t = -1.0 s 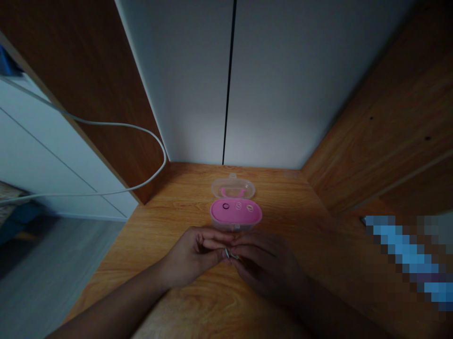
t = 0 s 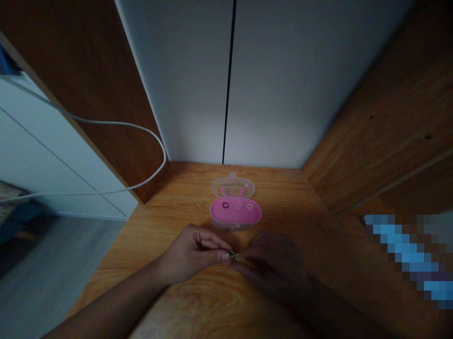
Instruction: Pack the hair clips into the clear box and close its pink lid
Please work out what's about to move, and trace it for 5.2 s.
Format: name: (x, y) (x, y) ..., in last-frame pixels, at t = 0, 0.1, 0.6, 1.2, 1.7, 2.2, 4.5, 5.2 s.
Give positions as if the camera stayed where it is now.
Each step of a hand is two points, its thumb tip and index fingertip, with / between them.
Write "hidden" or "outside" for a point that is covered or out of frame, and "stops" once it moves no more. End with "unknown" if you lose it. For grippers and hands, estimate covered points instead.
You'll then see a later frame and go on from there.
clear plastic box with hinged lid and pink handle: (236, 211) (236, 211) (236, 211) (236, 211) (236, 211) (236, 211) (243, 226) (240, 225)
pink oval tray: (236, 210) (236, 210) (236, 210) (236, 210) (236, 210) (236, 210) (244, 226) (240, 226)
silver double ring: (234, 256) (234, 258) (233, 252) (231, 252) (232, 256) (252, 223) (242, 233) (237, 233)
black ring: (226, 205) (226, 205) (226, 205) (226, 205) (226, 205) (226, 205) (226, 205) (228, 220)
thin silver ring: (239, 204) (239, 204) (239, 204) (239, 204) (239, 204) (239, 204) (239, 204) (242, 220)
gold ring: (250, 207) (250, 207) (250, 207) (250, 207) (250, 207) (250, 207) (250, 207) (256, 222)
left hand: (231, 258)/(232, 255) (230, 259)/(229, 257) (229, 258)/(228, 251) (229, 255)/(232, 245) (231, 255)/(234, 242) (209, 223)/(206, 207) (223, 244)/(223, 208) (218, 243)/(209, 195)
right hand: (237, 259)/(244, 260) (238, 261)/(246, 262) (239, 258)/(238, 252) (233, 258)/(233, 253) (235, 259)/(232, 253) (254, 229)/(254, 225) unknown

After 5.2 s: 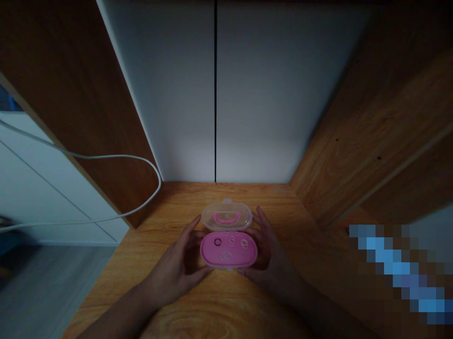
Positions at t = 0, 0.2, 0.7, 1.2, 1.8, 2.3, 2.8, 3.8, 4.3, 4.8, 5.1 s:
clear plastic box with hinged lid and pink handle: (229, 248) (228, 247) (226, 250) (224, 252) (223, 257) (223, 257) (222, 258) (229, 239) (267, 221) (299, 207) (301, 207)
pink oval tray: (229, 249) (228, 247) (226, 249) (224, 251) (223, 256) (222, 256) (222, 257) (228, 238) (268, 219) (300, 204) (302, 204)
left hand: (209, 267)/(199, 218) (208, 266)/(199, 216) (205, 266)/(212, 232) (224, 281)/(213, 235) (225, 276)/(220, 237) (225, 273)/(219, 240) (224, 273)/(219, 241) (210, 258)/(206, 224) (208, 256)/(208, 227) (209, 256)/(210, 229) (207, 255)/(204, 250)
right hand: (240, 269)/(260, 210) (240, 266)/(261, 212) (238, 263)/(236, 244) (237, 267)/(235, 250) (235, 273)/(232, 255) (236, 271)/(232, 255) (235, 271)/(231, 256) (244, 257)/(237, 235) unknown

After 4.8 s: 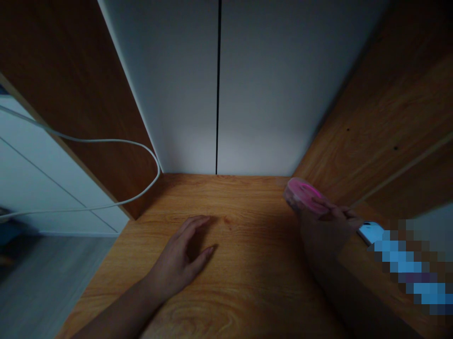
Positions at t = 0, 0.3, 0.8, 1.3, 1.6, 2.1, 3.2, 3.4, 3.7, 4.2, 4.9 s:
clear plastic box with hinged lid and pink handle: (305, 199) (307, 199) (307, 199) (307, 199) (307, 199) (307, 199) (295, 198) (263, 203) (223, 244) (223, 262) (218, 283)
pink oval tray: (306, 196) (309, 196) (309, 196) (309, 196) (309, 196) (309, 196) (296, 195) (263, 201) (223, 243) (223, 262) (218, 283)
left hand: (211, 247)/(212, 220) (210, 247)/(206, 241) (204, 256)/(199, 261) (206, 255)/(198, 261) (206, 255)/(197, 262) (206, 255)/(197, 262) (206, 257)/(197, 263) (207, 252)/(200, 256) (215, 268)/(206, 216) (220, 308)/(221, 239) outside/(232, 239)
right hand: (301, 202)/(316, 203) (262, 229)/(273, 238) (248, 254)/(259, 263) stops

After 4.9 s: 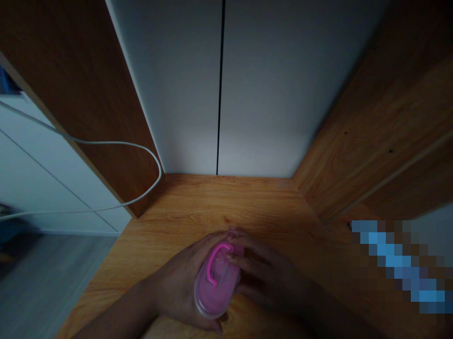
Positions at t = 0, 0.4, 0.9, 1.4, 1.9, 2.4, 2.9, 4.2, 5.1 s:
clear plastic box with hinged lid and pink handle: (218, 278) (217, 276) (218, 272) (221, 270) (222, 272) (220, 254) (231, 252) (229, 245) (229, 249)
pink oval tray: (218, 278) (217, 276) (218, 271) (221, 270) (222, 272) (220, 254) (230, 256) (231, 248) (229, 253)
left hand: outside/(232, 237) (221, 334)/(232, 239) (224, 323)/(232, 234) (228, 316)/(228, 231) (230, 321)/(230, 234) (214, 290)/(217, 223) (210, 283)/(211, 218) (210, 272)/(209, 216) (216, 280)/(221, 233)
right hand: (239, 287)/(230, 259) (241, 283)/(231, 259) (243, 277)/(229, 257) (245, 277)/(227, 249) (247, 269)/(228, 249) (241, 270)/(232, 251) (259, 249)/(250, 243) (240, 265)/(237, 228) (236, 276)/(240, 230)

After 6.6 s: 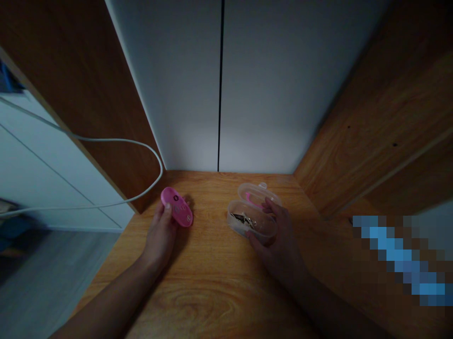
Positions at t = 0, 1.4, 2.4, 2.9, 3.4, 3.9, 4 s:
clear plastic box with hinged lid and pink handle: (253, 218) (252, 218) (257, 226) stops
pink oval tray: (177, 207) (191, 206) (172, 208) (171, 212) stops
black ring: (176, 198) (206, 187) stops
gold ring: hidden hidden (268, 295) (255, 281) (243, 269) (233, 258) (218, 245)
left hand: (171, 200)/(176, 195) (194, 214)/(186, 194) (176, 209)/(163, 195) (260, 334)/(278, 311) (252, 317)/(256, 304) (227, 266)/(237, 273) (214, 252)/(223, 258)
right hand: (252, 229)/(266, 201) (239, 262)/(223, 255) (271, 259)/(269, 269) (290, 246)/(276, 252) (288, 241)/(273, 247) (289, 237)/(274, 246) (289, 236)/(275, 246)

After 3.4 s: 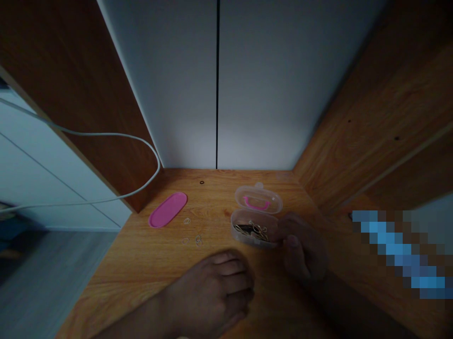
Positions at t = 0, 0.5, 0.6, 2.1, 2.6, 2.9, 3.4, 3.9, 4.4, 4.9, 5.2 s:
black ring: (202, 183) (202, 183) (202, 183) (202, 183) (202, 183) (202, 183) (203, 193) hidden hidden hidden hidden
gold ring: (243, 267) (232, 256) (218, 243) hidden (189, 231) (189, 231) (189, 231) (189, 231) hidden hidden hidden
left hand: (252, 315)/(257, 302) (226, 264)/(237, 271) (213, 250)/(223, 256) (200, 205)/(199, 203) (204, 186)/(201, 187) (191, 219)/(190, 223) (195, 200)/(204, 194) (188, 215)/(200, 219) (200, 250)/(200, 238) (190, 235)/(193, 234) (198, 233)/(196, 230)
right hand: (289, 238)/(274, 244) (289, 234)/(275, 243) (290, 233)/(275, 243) (289, 223)/(278, 234) (295, 219)/(283, 230) (302, 212)/(285, 223) (300, 215)/(283, 226) (298, 214)/(282, 226) (298, 215)/(280, 226) (294, 210)/(284, 206) (282, 208)/(286, 196)

